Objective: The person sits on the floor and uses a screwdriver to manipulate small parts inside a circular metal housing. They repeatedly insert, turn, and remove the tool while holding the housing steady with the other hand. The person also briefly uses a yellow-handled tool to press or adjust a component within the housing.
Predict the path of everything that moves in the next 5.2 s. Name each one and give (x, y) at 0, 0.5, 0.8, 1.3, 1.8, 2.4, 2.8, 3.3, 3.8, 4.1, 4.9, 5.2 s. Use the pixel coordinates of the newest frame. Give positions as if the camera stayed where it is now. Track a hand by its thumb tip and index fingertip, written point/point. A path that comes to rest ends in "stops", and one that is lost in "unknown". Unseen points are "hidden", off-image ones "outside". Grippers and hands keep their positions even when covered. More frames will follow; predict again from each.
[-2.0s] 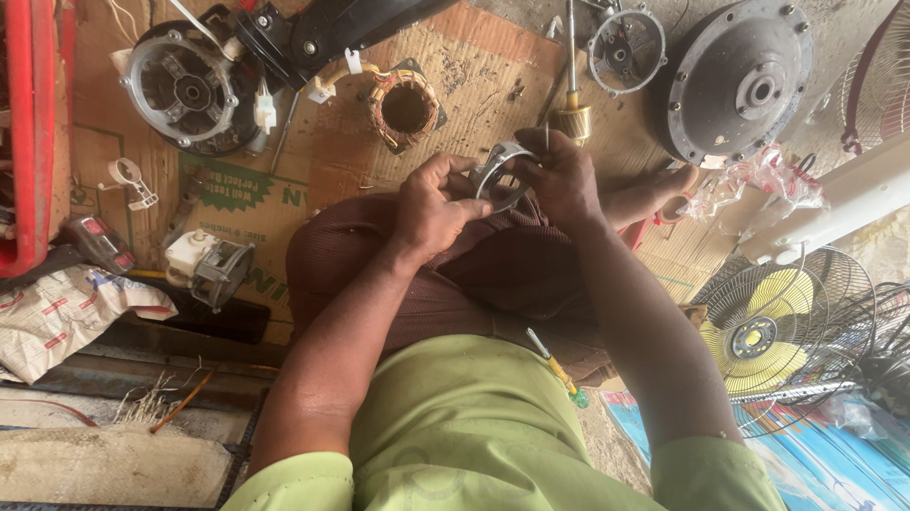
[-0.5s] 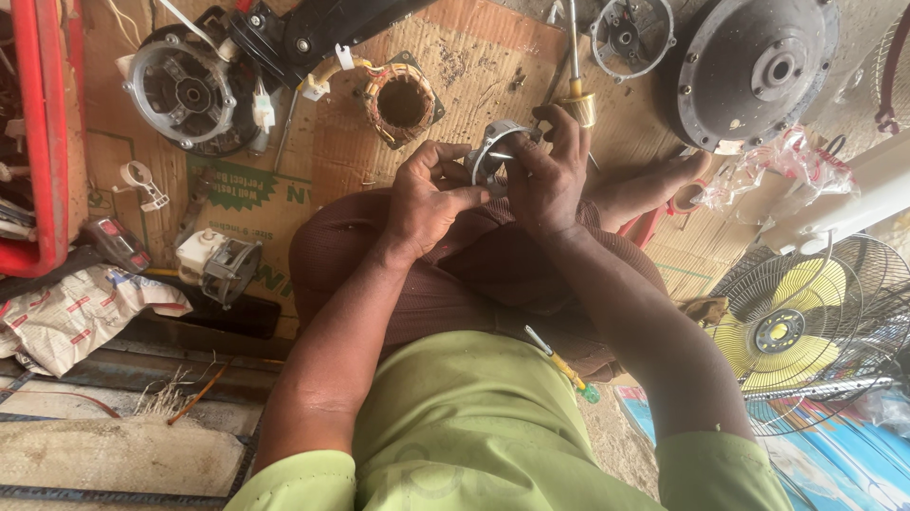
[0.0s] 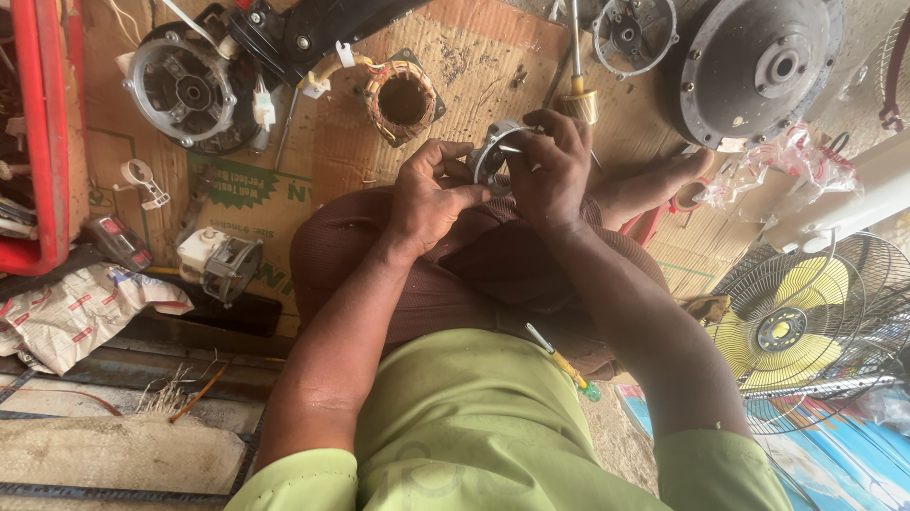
round silver metal motor housing: (499, 156) (501, 162) (499, 167) (488, 178) (486, 184) (489, 157) (488, 165) (490, 165) stops
yellow-handled screwdriver: (520, 153) (519, 170) (519, 175) (521, 188) (523, 202) (544, 204) (526, 172) (513, 165) stops
left hand: (485, 192)/(472, 151) (480, 192)/(472, 150) (481, 188)/(471, 158) (488, 164)/(478, 143) (480, 168)/(487, 148) (482, 138)/(483, 119) (482, 143)/(485, 119) (482, 148)/(483, 122) (487, 146)/(489, 120) (490, 144)/(484, 117) (486, 137)/(486, 116) (485, 137)/(482, 115)
right hand: (514, 150)/(509, 139) (506, 149)/(510, 124) (502, 149)/(503, 127) (491, 156)/(483, 136) (490, 159)/(486, 148) (541, 174)/(552, 144) (520, 176)/(524, 160) (514, 164)/(517, 163) (515, 175)/(518, 165) (518, 169)/(520, 164) (516, 163)/(516, 159) (516, 162)/(516, 159)

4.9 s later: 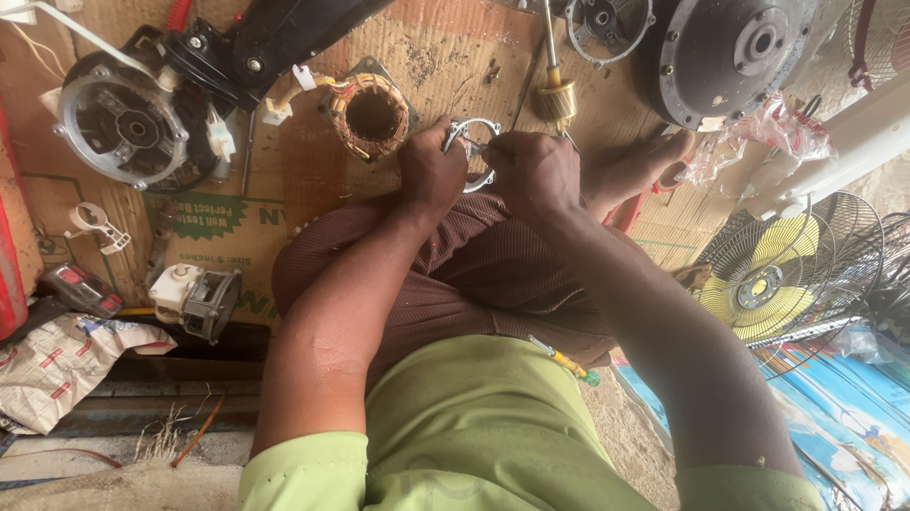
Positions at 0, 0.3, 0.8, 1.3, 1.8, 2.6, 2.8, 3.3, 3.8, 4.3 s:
yellow-handled screwdriver: (491, 150) (491, 149) (499, 179) (508, 157) (498, 160) (491, 158) stops
right hand: (493, 152)/(492, 146) (492, 150)/(492, 146) (501, 164)/(491, 177) (512, 164)/(513, 155) (497, 166)/(496, 148) (492, 167)/(492, 150) (491, 161)/(491, 155) (498, 150)/(503, 172) (487, 161)/(494, 155) (487, 168)/(491, 154)

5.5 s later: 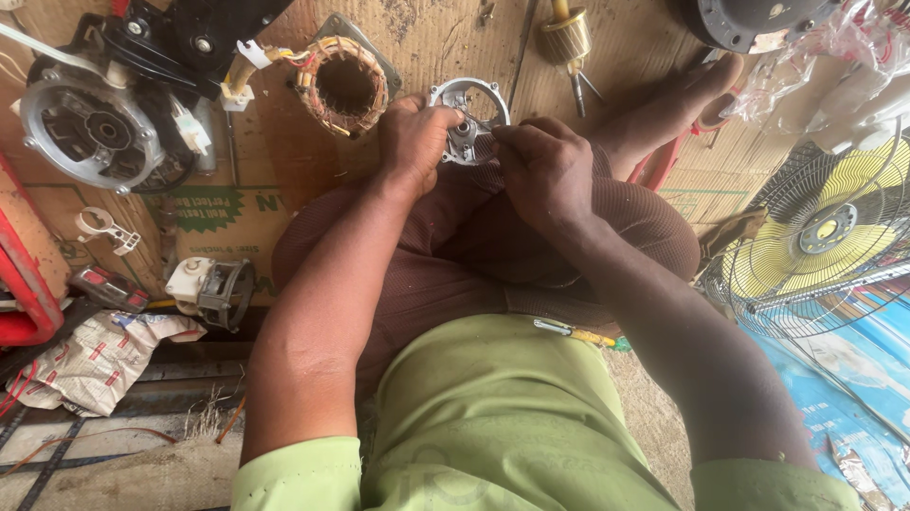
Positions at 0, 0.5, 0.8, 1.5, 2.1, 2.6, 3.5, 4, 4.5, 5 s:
round silver metal motor housing: (469, 122) (465, 127) (467, 130) (466, 130) (465, 131) (460, 125) (456, 111) (428, 146) (433, 148) (446, 139)
yellow-handled screwdriver: (495, 133) (488, 134) (490, 137) (489, 139) (488, 144) (482, 136) (541, 95) (514, 66) (497, 60) (562, 89)
left hand: (460, 108)/(463, 98) (457, 113)/(458, 107) (457, 116)/(457, 113) (458, 116)/(458, 112) (455, 121)/(456, 115) (453, 111)/(452, 109) (454, 94)/(453, 85) (419, 140)/(422, 121) (420, 144)/(421, 113) (430, 131)/(423, 97)
right hand: (500, 145)/(498, 128) (497, 148)/(494, 131) (497, 149)/(493, 132) (491, 149)/(488, 132) (494, 154)/(492, 137) (486, 142)/(478, 128) (534, 81)/(533, 67) (488, 81)/(508, 64) (473, 52)/(480, 44) (524, 64)/(517, 38)

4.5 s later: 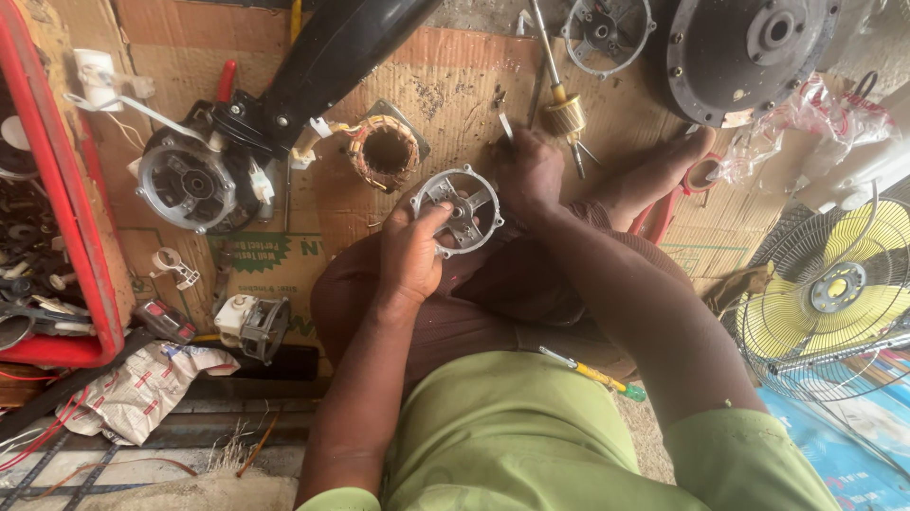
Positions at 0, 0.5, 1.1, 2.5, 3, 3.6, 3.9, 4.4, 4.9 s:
round silver metal motor housing: (456, 210) (468, 203) (476, 196) (491, 207) (490, 208) (493, 210) (499, 204) (485, 180) (483, 178)
yellow-handled screwdriver: (512, 139) (568, 162) (576, 158) (522, 197) (518, 202) (522, 204) (578, 182) (507, 250) (526, 234)
left hand: (445, 206)/(447, 181) (455, 196)/(449, 169) (472, 204)/(457, 163) (502, 227)/(493, 171) (504, 231)/(492, 173) (499, 232)/(497, 175) (496, 221)/(486, 168) (485, 187)/(469, 146) (480, 184)/(467, 145)
right hand: (492, 133)/(498, 127) (535, 142)/(529, 122) (548, 155)/(545, 143) (500, 196)/(490, 184) (500, 199)/(496, 187) (508, 203)/(495, 186) (536, 197)/(543, 158) (513, 254)/(502, 241) (522, 247)/(518, 226)

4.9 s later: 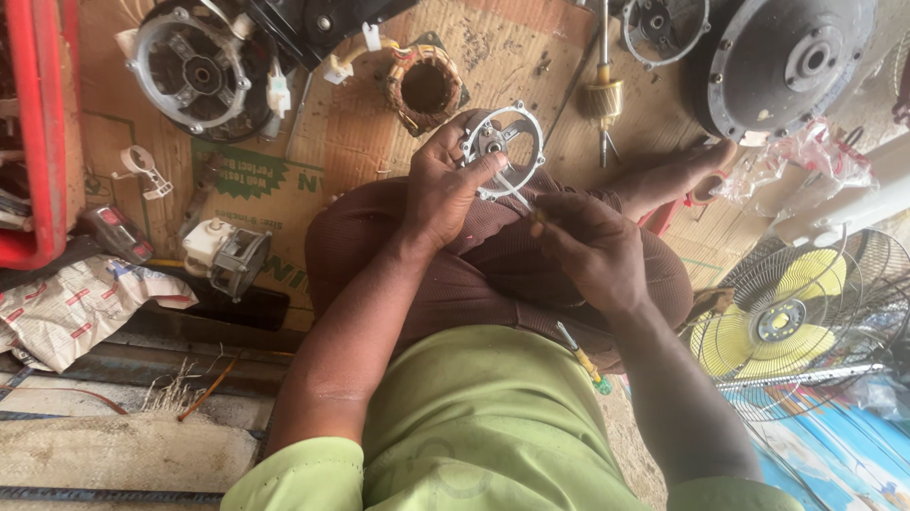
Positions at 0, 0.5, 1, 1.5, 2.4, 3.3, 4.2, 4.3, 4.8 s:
yellow-handled screwdriver: (537, 216) (548, 181) (539, 175) (529, 180) (551, 171) (547, 147) (542, 161) (540, 164) (547, 172)
left hand: (500, 157)/(493, 115) (507, 170)/(496, 120) (508, 174)/(497, 123) (509, 178)/(495, 121) (506, 165)/(502, 112) (523, 155)/(513, 112) (503, 145)/(498, 113) (508, 133)/(496, 106) (505, 116)/(511, 114)
right hand: (532, 227)/(531, 206) (544, 196)/(549, 173) (542, 190)/(542, 169) (536, 174)/(532, 178) (540, 181)/(543, 158) (526, 126)/(523, 135) (541, 161)/(534, 153) (540, 166)/(534, 154) (537, 154)/(531, 147)

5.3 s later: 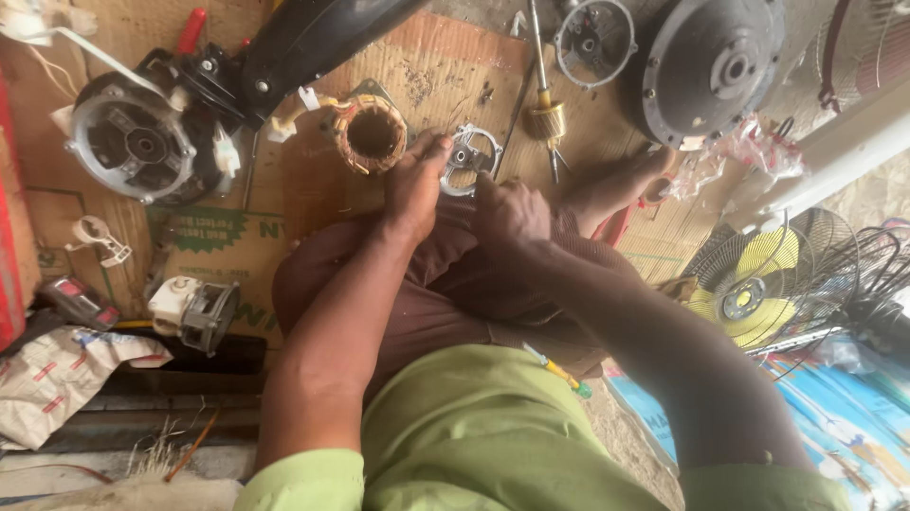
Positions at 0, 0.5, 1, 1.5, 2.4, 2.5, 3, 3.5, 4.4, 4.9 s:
left hand: (453, 124)/(463, 119) (450, 122)/(457, 113) (453, 117)/(453, 105) (457, 123)/(462, 116) (451, 122)/(444, 109) (450, 121)/(443, 108) (444, 120)/(442, 109) (439, 135)/(442, 141) (443, 126)/(446, 115) (447, 140)/(446, 126)
right hand: (478, 181)/(477, 178) (481, 174)/(479, 169) (484, 159)/(478, 156) (493, 147)/(485, 140) (483, 157)/(476, 151) (484, 174)/(480, 166) (486, 155)/(481, 147) (482, 146)/(475, 142) (485, 139)/(473, 137) (484, 169)/(480, 172)

